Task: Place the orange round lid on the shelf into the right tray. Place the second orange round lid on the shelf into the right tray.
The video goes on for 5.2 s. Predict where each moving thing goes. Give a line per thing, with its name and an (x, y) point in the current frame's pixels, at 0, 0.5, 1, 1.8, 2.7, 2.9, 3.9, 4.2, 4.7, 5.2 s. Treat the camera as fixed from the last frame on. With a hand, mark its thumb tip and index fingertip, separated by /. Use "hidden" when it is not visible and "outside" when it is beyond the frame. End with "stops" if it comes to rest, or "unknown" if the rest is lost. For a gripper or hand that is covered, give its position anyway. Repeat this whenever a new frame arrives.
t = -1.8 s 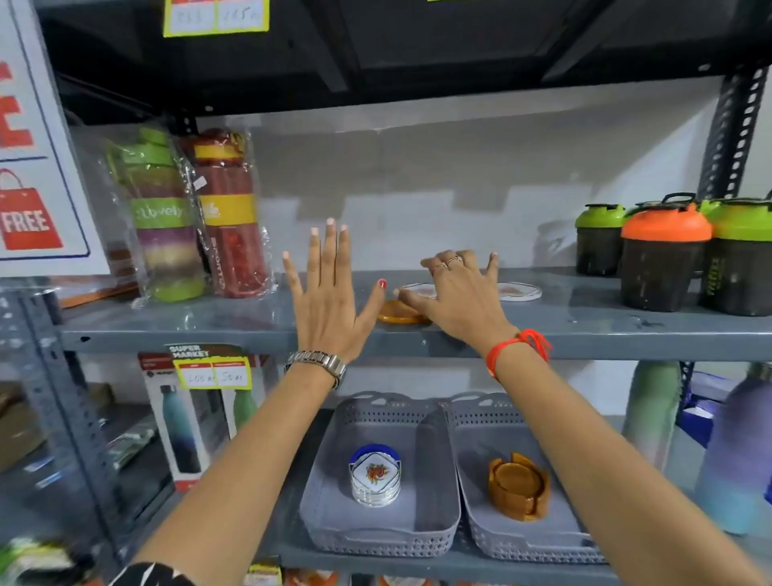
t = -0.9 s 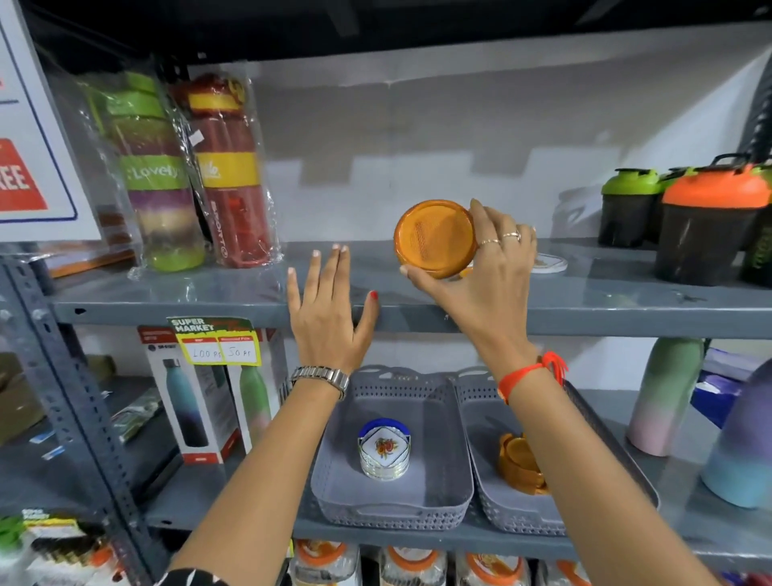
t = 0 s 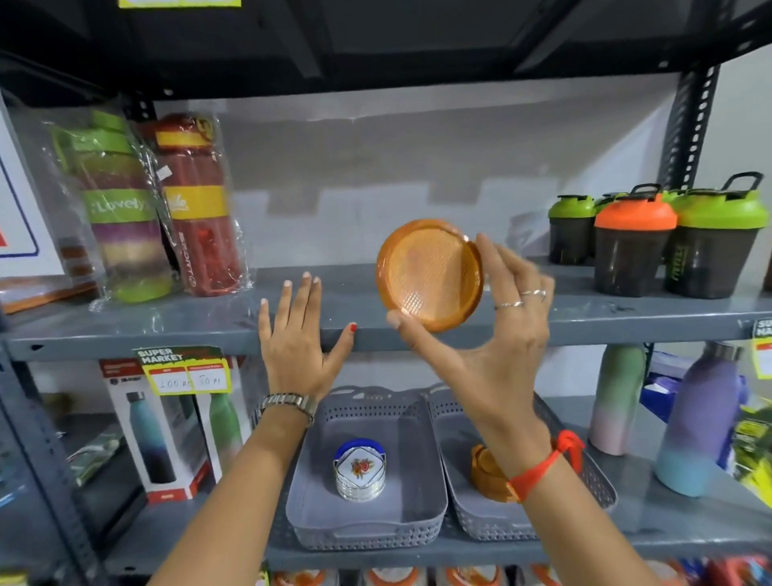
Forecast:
orange round lid: (429, 274) (471, 440) (493, 458) (490, 454) (490, 454) (490, 454) hidden hidden hidden hidden
orange round lid: (450, 301) (450, 301) (450, 301) (450, 301) (430, 266) (414, 242) (458, 437) (488, 454) (492, 454) (495, 456)
right hand: (396, 311)/(477, 242) (450, 451)/(490, 432) (482, 459)/(510, 458) (484, 315)/(489, 311) (404, 282)/(462, 249) (389, 270)/(467, 212) (441, 451)/(477, 432) (472, 457)/(513, 452) (479, 464)/(516, 459) (507, 384)/(507, 377)

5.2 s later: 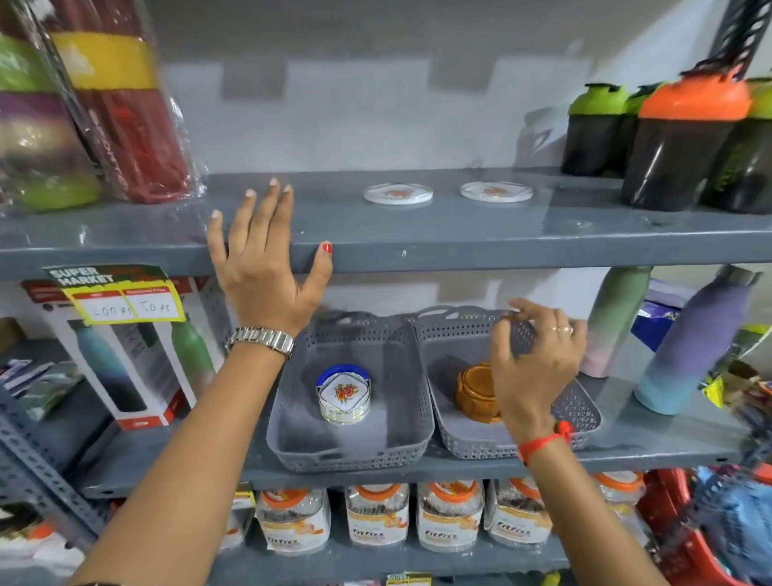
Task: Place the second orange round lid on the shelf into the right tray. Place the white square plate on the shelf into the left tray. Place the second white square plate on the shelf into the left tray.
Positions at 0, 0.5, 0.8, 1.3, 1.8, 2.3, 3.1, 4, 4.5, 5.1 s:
white floral plate: (398, 193) (394, 189) (385, 190) (377, 172) outside (361, 182) (339, 395) (334, 382) stops
left hand: (320, 232)/(281, 183) (320, 233)/(275, 188) (321, 237)/(278, 193) (322, 238)/(282, 197) (322, 239)/(282, 196) (322, 237)/(278, 200) (320, 234)/(280, 185) (321, 232)/(283, 184) (319, 234)/(281, 182) (319, 235)/(280, 189)
right hand: (512, 312)/(513, 304) (381, 204)/(422, 188) (373, 198)/(412, 178) (355, 199)/(407, 152) (310, 118)/outside (334, 266)/(417, 136) (321, 411)/(368, 387) (331, 378)/(362, 336) (463, 180)/(495, 157) (460, 192)/(507, 184)

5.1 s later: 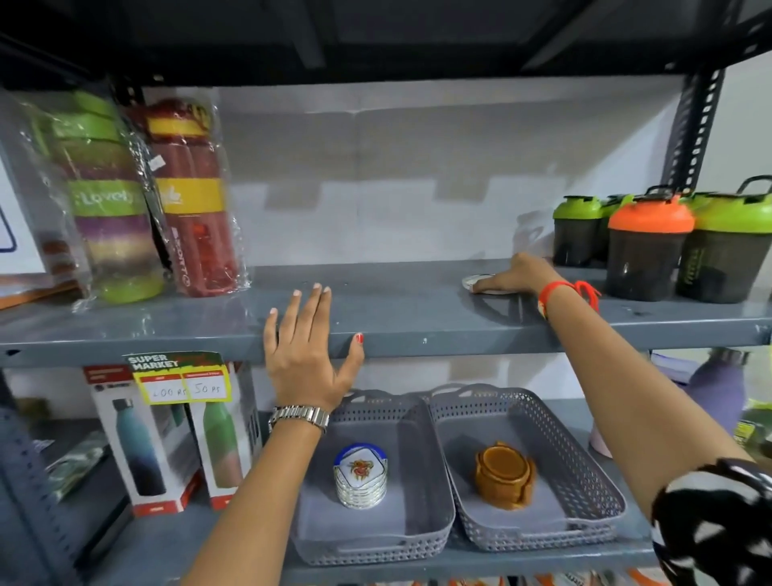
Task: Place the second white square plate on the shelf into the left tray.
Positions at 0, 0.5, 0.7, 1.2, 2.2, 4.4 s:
white floral plate: (486, 283) (421, 249) (417, 221) (408, 310) (355, 462) (361, 463)
right hand: (468, 285)/(507, 277) (393, 284)/(454, 217) (379, 269)/(466, 182) (389, 363)/(458, 265) (335, 492)/(377, 446) (467, 483)/(508, 437)

